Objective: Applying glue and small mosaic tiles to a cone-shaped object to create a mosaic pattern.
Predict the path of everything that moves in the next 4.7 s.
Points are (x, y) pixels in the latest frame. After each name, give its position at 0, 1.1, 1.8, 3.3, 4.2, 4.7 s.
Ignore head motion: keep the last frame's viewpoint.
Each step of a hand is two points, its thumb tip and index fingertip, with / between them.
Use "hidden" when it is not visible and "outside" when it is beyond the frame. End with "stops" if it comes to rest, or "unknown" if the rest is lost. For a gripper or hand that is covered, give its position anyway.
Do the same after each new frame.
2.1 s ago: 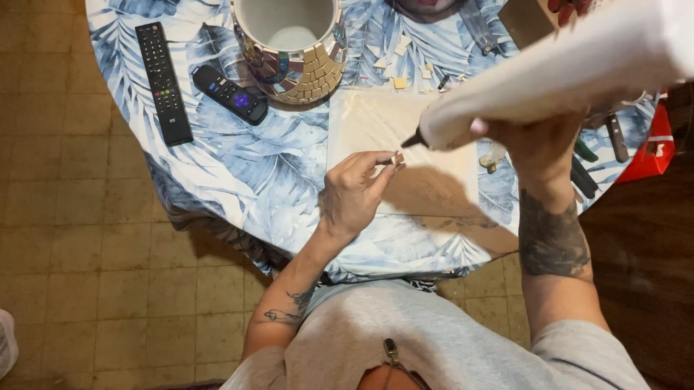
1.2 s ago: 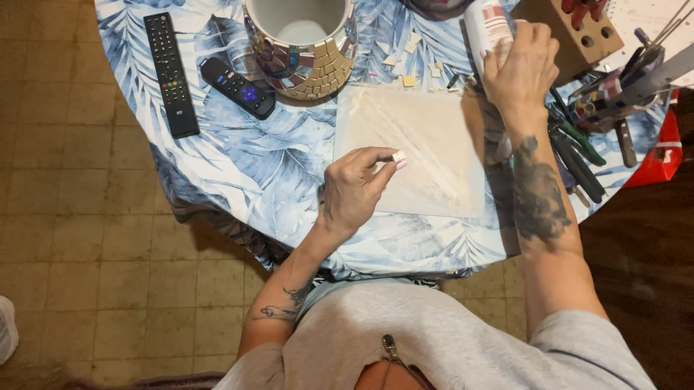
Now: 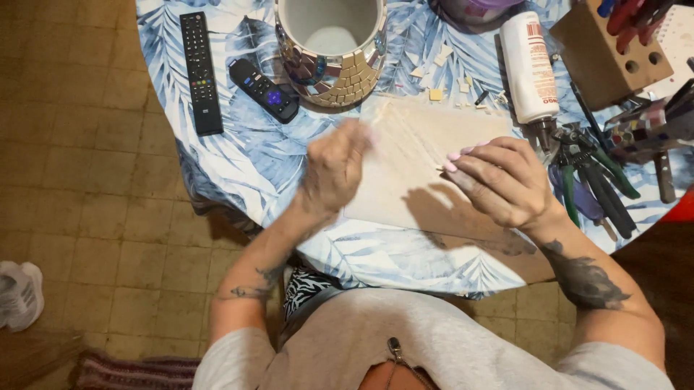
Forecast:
mosaic-tiled pot: (331, 48) (345, 22) (363, 32) (407, 116) stops
small gold mosaic tile: (442, 169) (432, 141) (468, 153) (429, 179) stops
left hand: (366, 136)/(367, 146) (390, 64)/(341, 63) outside/(326, 12) (460, 39)/(394, 73) stops
right hand: (452, 175)/(448, 175) (438, 142)/(435, 140) (475, 156)/(474, 160) (424, 181)/(428, 184) (430, 184)/(434, 179) (428, 180)/(433, 180)

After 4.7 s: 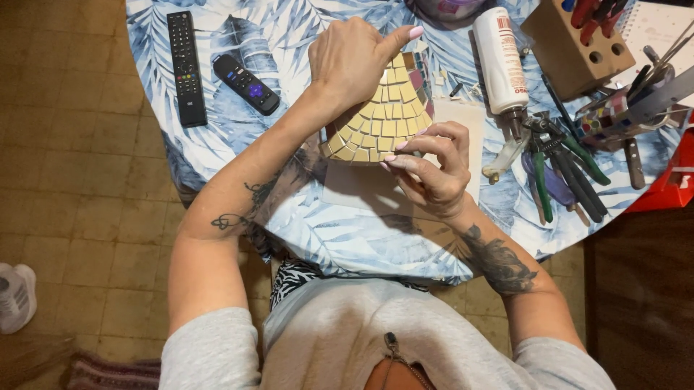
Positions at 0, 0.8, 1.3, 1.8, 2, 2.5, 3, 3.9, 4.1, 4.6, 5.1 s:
right hand: (386, 159)/(390, 158) (377, 190)/(385, 150) (379, 187)/(385, 147) (381, 183)/(387, 149) (396, 186)/(409, 142) (398, 164)/(409, 156) (375, 186)/(385, 149) (381, 179)/(386, 148) (383, 178)/(385, 148) (385, 177)/(388, 148) (386, 173)/(388, 149)

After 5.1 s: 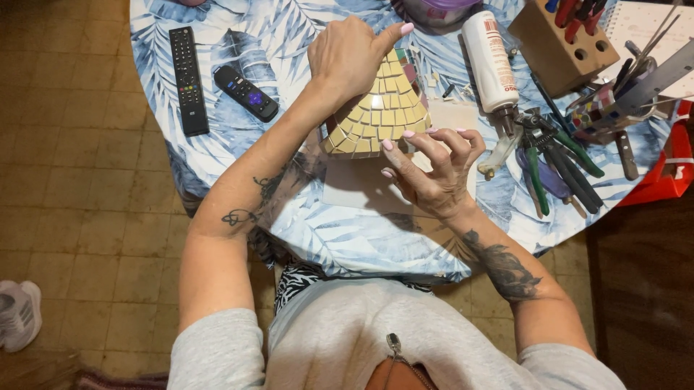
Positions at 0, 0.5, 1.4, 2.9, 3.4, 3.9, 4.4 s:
right hand: (384, 167)/(385, 144) (382, 220)/(411, 224) (375, 176)/(383, 141) (393, 151)/(387, 148) (377, 177)/(380, 142) (373, 171)/(376, 140) (375, 165)/(376, 140)

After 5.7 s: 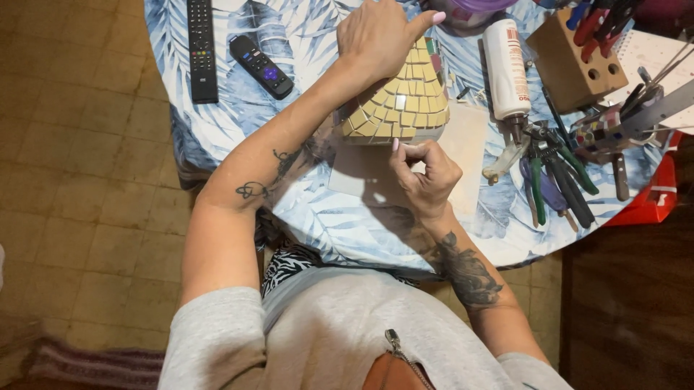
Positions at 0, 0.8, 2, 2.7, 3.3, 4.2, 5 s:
mosaic-tiled pot: (395, 86) (395, 86) (397, 86) (398, 87) (400, 87) (407, 78) (408, 80)
small gold mosaic tile: (399, 132) (400, 133) (411, 134) (412, 134) (409, 133) (413, 121) (413, 123)
right hand: (398, 143)/(405, 159) (397, 141)/(406, 160) (418, 138)/(421, 130) (416, 138)/(422, 128) (415, 140)/(422, 129) (410, 132)/(429, 114) (410, 127)/(429, 116)

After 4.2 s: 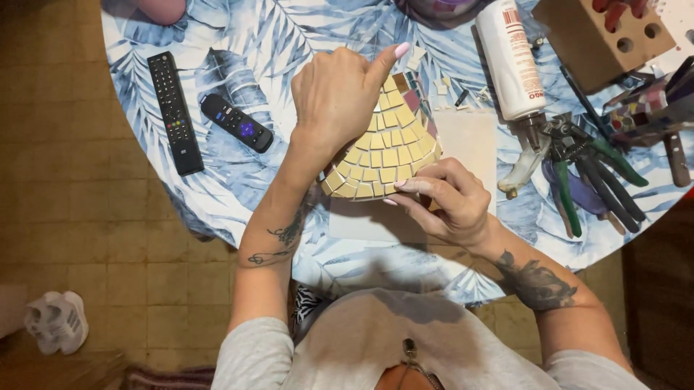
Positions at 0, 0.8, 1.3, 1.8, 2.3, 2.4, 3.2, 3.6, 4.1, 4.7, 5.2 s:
mosaic-tiled pot: (376, 135) (378, 137) (377, 137) (377, 139) (377, 139) (378, 139) (373, 137) (372, 137) (372, 134) (358, 138) (362, 135)
left hand: (400, 47)/(352, 105) (401, 46)/(352, 104) (398, 49)/(347, 104) (399, 51)/(350, 108) (399, 49)/(354, 108) (399, 48)/(366, 112) (388, 43)/(360, 109) (388, 44)/(358, 109) (386, 43)/(357, 106) (379, 39)/(338, 96) (383, 42)/(342, 97)
right hand: (391, 198)/(405, 182) (389, 194)/(406, 182) (391, 216)/(392, 190) (394, 206)/(391, 191) (390, 211)/(392, 193) (389, 210)/(394, 196) (403, 225)/(403, 213) (412, 229)/(417, 217) (411, 227)/(418, 225) (389, 226)/(403, 230) (394, 227)/(415, 231)

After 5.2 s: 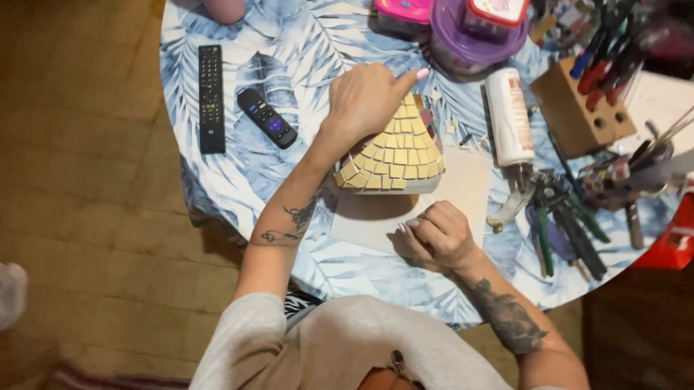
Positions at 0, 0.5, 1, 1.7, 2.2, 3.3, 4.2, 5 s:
small gold mosaic tile: (452, 127) (452, 127) (452, 127) (450, 145) (447, 163) (410, 184) stops
right hand: (402, 224)/(419, 232) (423, 224)/(428, 212) (409, 220)/(428, 199) (453, 131)/(456, 126) (459, 160)/(463, 154) (409, 190)/(416, 186) (404, 187)/(426, 186) (403, 187)/(426, 188)

